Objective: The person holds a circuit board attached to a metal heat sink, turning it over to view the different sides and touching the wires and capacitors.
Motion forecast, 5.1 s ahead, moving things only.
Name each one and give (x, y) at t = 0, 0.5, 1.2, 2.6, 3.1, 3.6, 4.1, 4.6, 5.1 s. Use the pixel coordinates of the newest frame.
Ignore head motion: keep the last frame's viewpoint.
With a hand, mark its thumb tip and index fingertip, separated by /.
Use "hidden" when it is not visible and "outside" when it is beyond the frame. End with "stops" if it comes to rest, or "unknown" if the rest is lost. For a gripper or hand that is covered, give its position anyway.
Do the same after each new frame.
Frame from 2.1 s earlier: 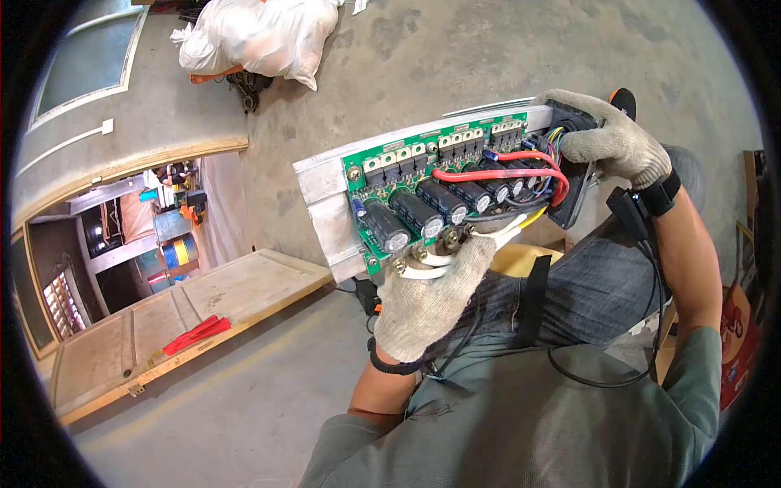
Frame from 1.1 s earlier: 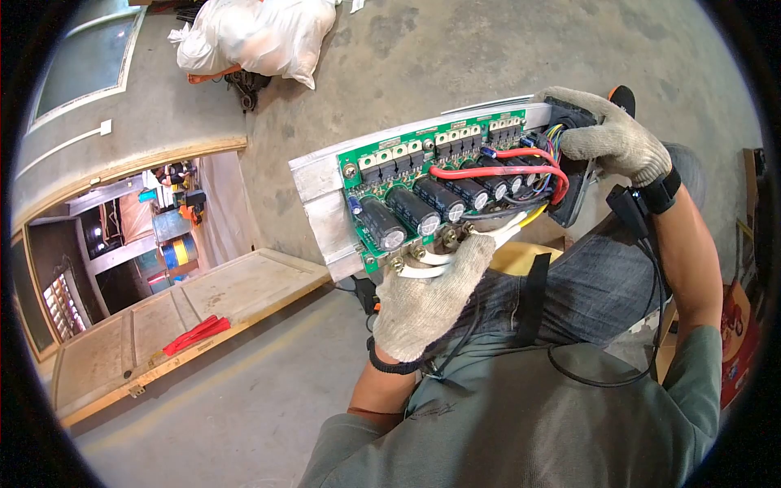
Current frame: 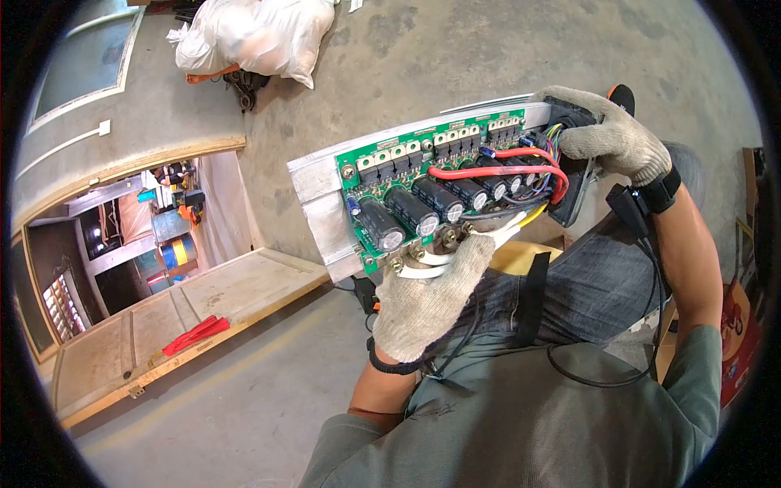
left hand: (493, 249)/(478, 229) (491, 249)/(477, 230) (497, 249)/(479, 227) (482, 245)/(468, 233) (477, 254)/(477, 232) stops

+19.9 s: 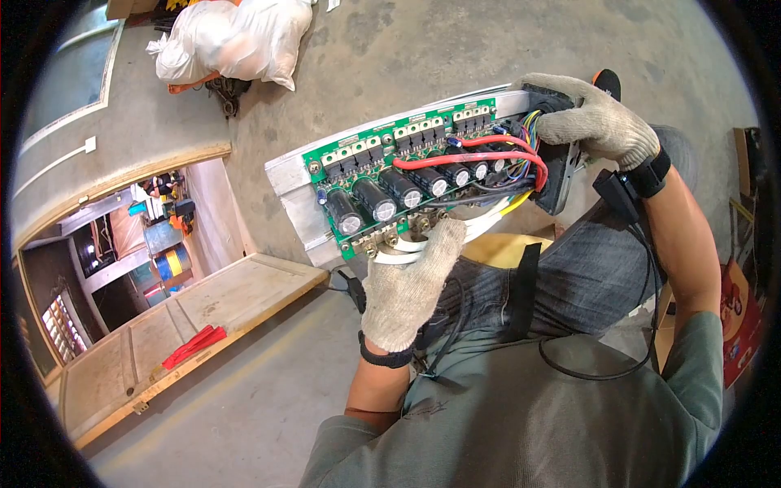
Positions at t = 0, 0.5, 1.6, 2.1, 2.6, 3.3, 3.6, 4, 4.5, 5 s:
left hand: (453, 228)/(449, 219) (453, 226)/(449, 217) (452, 226)/(446, 216) (451, 225)/(446, 213) (444, 224)/(435, 206) (442, 223)/(433, 208) (441, 223)/(436, 206) (439, 223)/(435, 206) stops

